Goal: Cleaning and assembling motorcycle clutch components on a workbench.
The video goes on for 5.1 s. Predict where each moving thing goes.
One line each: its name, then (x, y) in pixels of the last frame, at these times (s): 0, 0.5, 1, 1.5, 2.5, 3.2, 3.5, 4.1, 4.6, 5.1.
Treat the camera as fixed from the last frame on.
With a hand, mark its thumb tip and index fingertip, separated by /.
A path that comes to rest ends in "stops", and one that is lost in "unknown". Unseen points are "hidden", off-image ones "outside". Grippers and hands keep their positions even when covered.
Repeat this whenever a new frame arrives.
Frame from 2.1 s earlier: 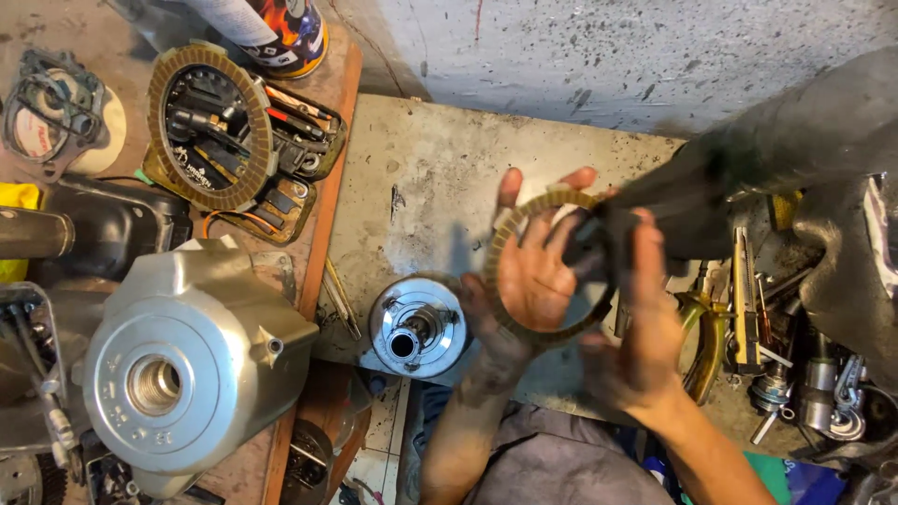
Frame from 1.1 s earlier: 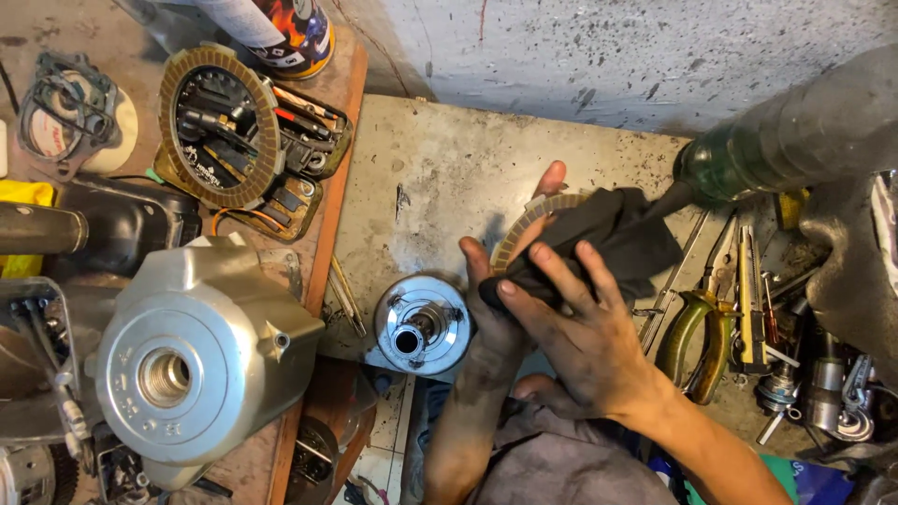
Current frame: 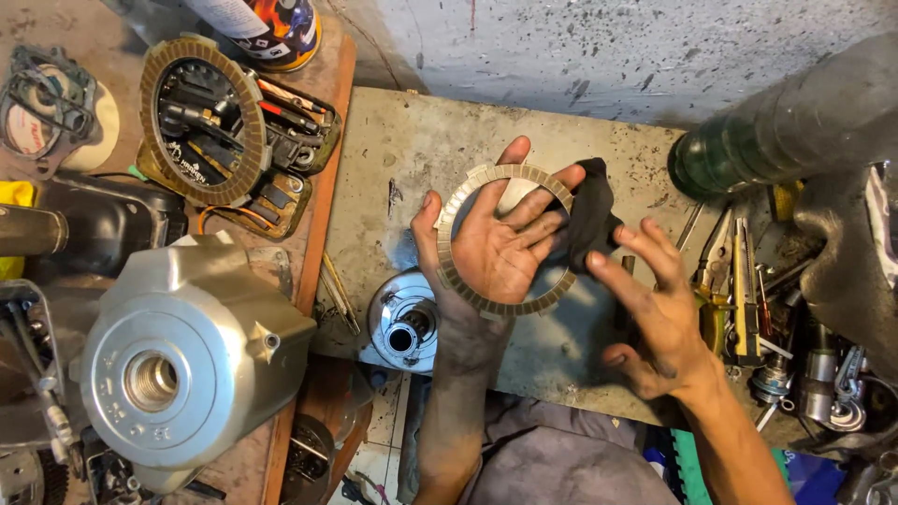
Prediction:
brown clutch friction plate ring: (508, 238) (561, 231) (502, 234) (480, 267) (189, 124) stops
black cleaning rag: (591, 217) (572, 245) (551, 195) (551, 195) (551, 195) (551, 195) (551, 195) (551, 195) (616, 249) (604, 254)
metal clutch drum with geared shaft: (410, 323) (410, 323) (410, 323) (410, 323) (401, 322) (513, 258) (585, 259) (492, 227) (502, 237) (543, 309)
left hand: (428, 192)/(524, 155) (493, 198)/(576, 153) (409, 209)/(500, 136) (388, 268)/(469, 176) (589, 245)/(603, 251) (566, 300)/(562, 238) (511, 356)/(503, 202) (431, 245)/(463, 166) (455, 255)/(457, 172) (558, 307)/(476, 265)
right hand: (607, 351)/(599, 260) (532, 370)/(536, 269) (727, 283)/(722, 253) (596, 274)/(585, 272) (413, 376)/(362, 303) (545, 280)/(559, 232) (628, 262)/(603, 238) (560, 252)/(580, 164) (643, 219)/(607, 191) (609, 265)/(607, 228)

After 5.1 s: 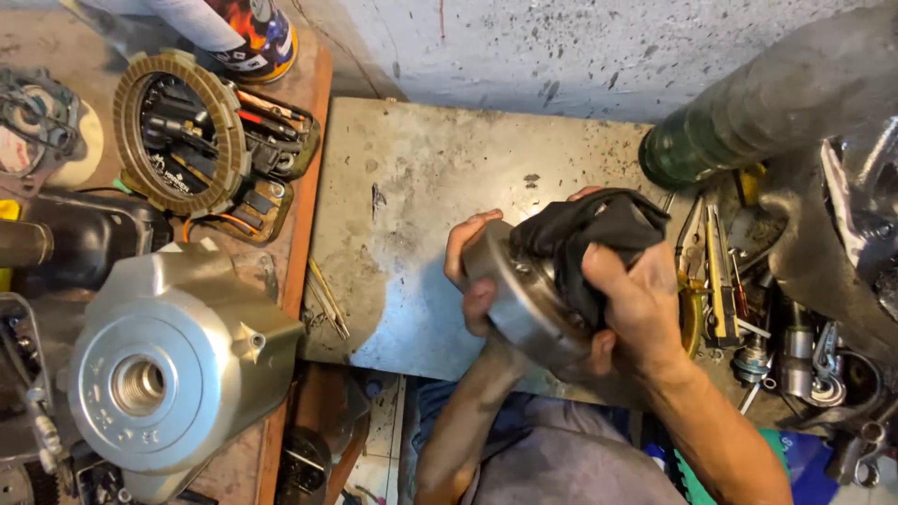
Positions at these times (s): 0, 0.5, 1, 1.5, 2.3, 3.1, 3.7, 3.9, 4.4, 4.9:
black cleaning rag: (589, 238) (621, 244) (606, 307) (583, 271) (619, 253) (556, 243) (589, 239) (602, 227) (559, 295) (559, 305)
metal clutch drum with geared shaft: (533, 297) (535, 283) (520, 275) (483, 266) (512, 305) (495, 298) (470, 269) (489, 275) (558, 315) (562, 325)
left hand: (546, 289)/(466, 253) (554, 308)/(489, 226) (507, 307)/(503, 197) (497, 306)/(447, 197) (524, 324)/(479, 260) (459, 273)/(452, 225) (422, 324)/(472, 197) (403, 261)/(517, 201) (519, 278)/(562, 273) (533, 303)/(565, 275)
right hand: (594, 248)/(591, 214) (596, 262)/(613, 219) (592, 305)/(576, 227) (579, 295)/(592, 237) (620, 220)/(610, 216) (595, 314)/(607, 254) (578, 305)/(554, 250) (624, 265)/(603, 219) (572, 296)/(531, 260) (569, 304)/(522, 286)

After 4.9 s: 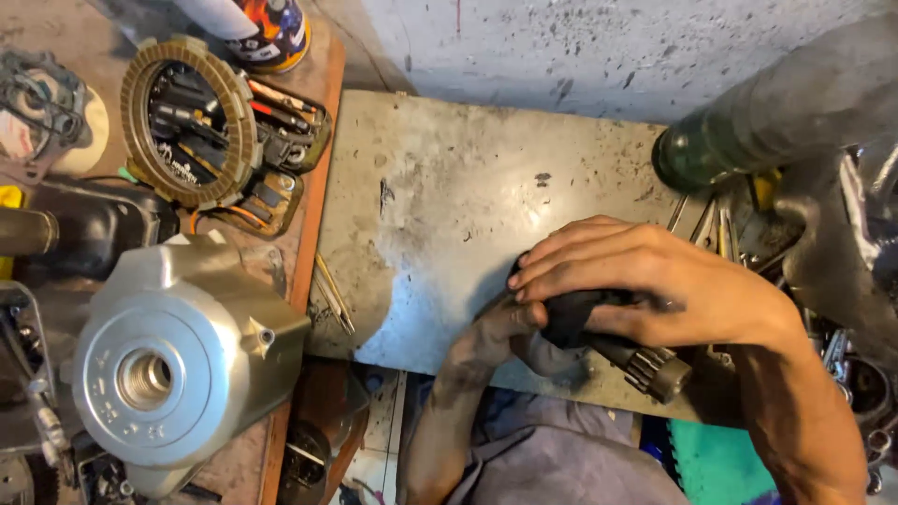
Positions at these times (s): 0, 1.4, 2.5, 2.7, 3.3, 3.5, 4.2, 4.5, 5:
black cleaning rag: (568, 311) (524, 294) (644, 302) (618, 328) (665, 277) (663, 292) (591, 299) (626, 372) (695, 302)
metal clutch drum with geared shaft: (568, 330) (506, 239) (576, 285) (574, 289) (554, 281) (564, 282) (555, 255) (562, 301) (480, 261)
left hand: (538, 307)/(570, 279) (421, 273)/(461, 184) (560, 353)/(590, 308) (568, 365)/(565, 267) (545, 305)/(578, 280) (547, 297)/(586, 293) (605, 305)/(608, 268) (549, 334)/(554, 287) (543, 307)/(538, 261)
right hand: (578, 311)/(531, 292) (525, 344)/(501, 317) (599, 340)/(610, 337) (644, 374)/(635, 328) (726, 243)/(667, 179) (672, 275)/(637, 163) (551, 314)/(625, 208) (668, 402)/(653, 278) (707, 320)/(683, 272)

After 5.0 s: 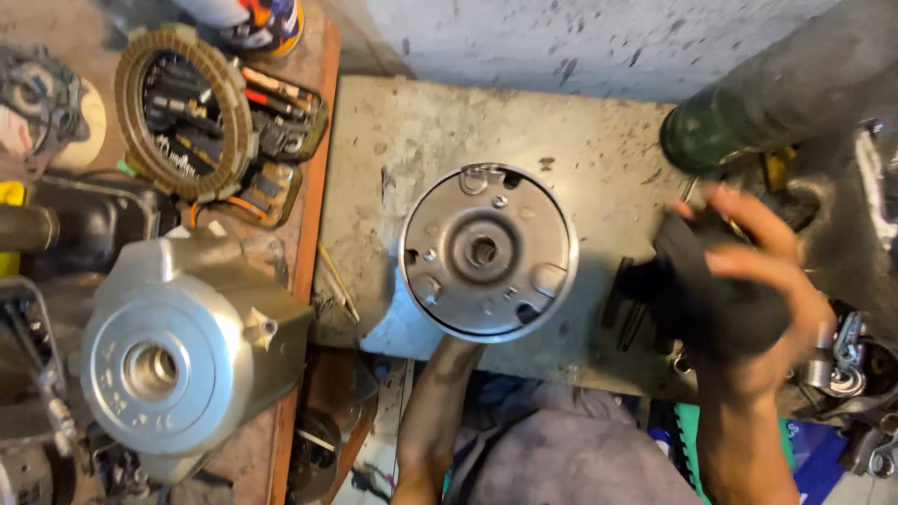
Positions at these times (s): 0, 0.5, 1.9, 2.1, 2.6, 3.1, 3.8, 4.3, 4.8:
black cleaning rag: (709, 295) (648, 246) (608, 306) (609, 305) (622, 300) (578, 308) (557, 254) (572, 262) (683, 211)
metal clutch drum with geared shaft: (485, 252) (574, 316) (562, 307) (566, 304) (558, 306) (527, 302) (531, 289) (542, 286) (574, 331)
left hand: (549, 299)/(544, 252) (518, 287)/(507, 259) (552, 282)/(523, 283) (560, 311)/(526, 298) (524, 272)/(509, 271) (555, 297)/(533, 277) (550, 291)/(532, 273) (557, 299)/(536, 262) (559, 278)/(546, 249)
right hand: (721, 313)/(695, 264) (697, 256)/(595, 216) (619, 311)/(625, 256) (618, 326)/(607, 282) (595, 316)/(615, 309) (626, 334)/(585, 265) (545, 301)/(506, 250) (554, 290)/(555, 264) (658, 187)/(678, 182)

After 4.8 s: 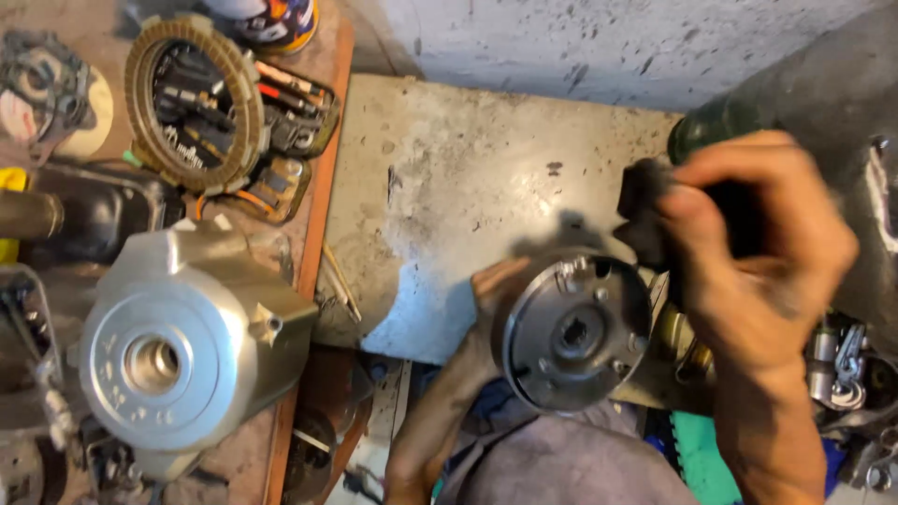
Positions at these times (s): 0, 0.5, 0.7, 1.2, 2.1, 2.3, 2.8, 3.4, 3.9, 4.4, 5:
black cleaning rag: (673, 210) (615, 239) (618, 242) (600, 173) (588, 253) (749, 254) (572, 238) stops
metal clutch drum with geared shaft: (571, 332) (547, 302) (546, 300) (514, 258) (547, 254) (551, 243) (510, 235) (516, 257) (556, 275) (588, 267) (677, 299)
left hand: (556, 280)/(543, 252) (547, 279)/(536, 248) (539, 267)/(520, 257) (543, 257)/(528, 239) (557, 264)/(540, 248) (553, 260)/(535, 247) (497, 241)/(485, 236) (519, 227)/(501, 229) (520, 224)/(501, 244) (530, 211)/(520, 234) (530, 274)/(523, 252)
right hand: (649, 188)/(669, 183) (594, 261)/(634, 238) (585, 260)/(630, 249) (588, 218)/(605, 168) (554, 276)/(547, 243) (691, 225)/(702, 210) (611, 260)/(615, 238) (606, 287)/(606, 265) (555, 380)/(616, 210) (559, 357)/(626, 197) (661, 369)/(668, 201)

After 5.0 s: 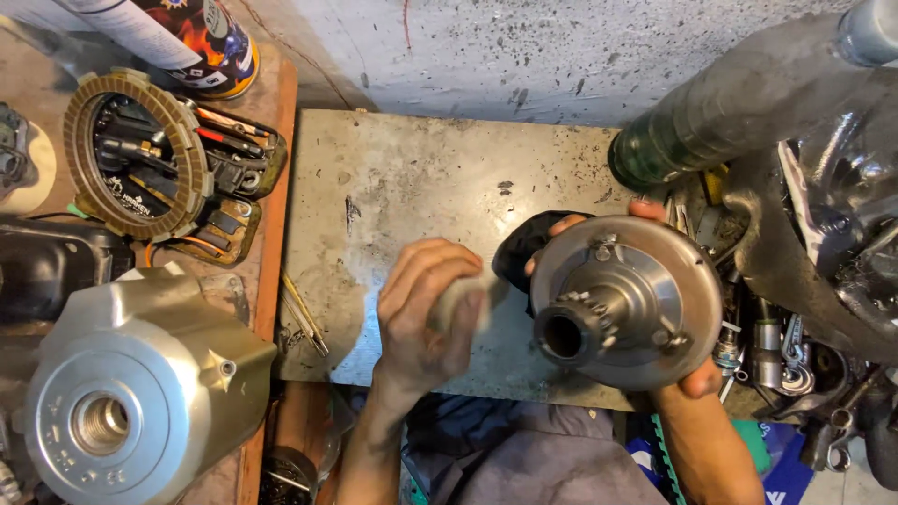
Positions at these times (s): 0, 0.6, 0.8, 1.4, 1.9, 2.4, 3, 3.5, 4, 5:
black cleaning rag: (530, 245) (530, 245) (530, 245) (530, 245) hidden hidden (557, 268) (570, 242) (569, 362) (560, 286)
metal clutch drum with geared shaft: (624, 303) (609, 318) (612, 286) (499, 221) (524, 240) (488, 278) (438, 288) (459, 301) (501, 313) (499, 265)
left hand: (482, 288)/(474, 267) (588, 399)/(565, 343) (505, 312)/(491, 269) (431, 256)/(425, 212) (454, 330)/(440, 200) (403, 345)/(443, 202) (356, 318)/(443, 208) (448, 375)/(448, 214) (486, 404)/(513, 270) (529, 322)/(478, 202)
right hand: (612, 373)/(612, 209) (702, 385)/(596, 222) (647, 379)/(631, 201) (481, 309)/(493, 136) (583, 262)/(517, 212) (531, 349)/(557, 224) (553, 290)/(547, 234) (582, 246)/(556, 204) (544, 355)/(514, 330) (546, 305)/(537, 264)

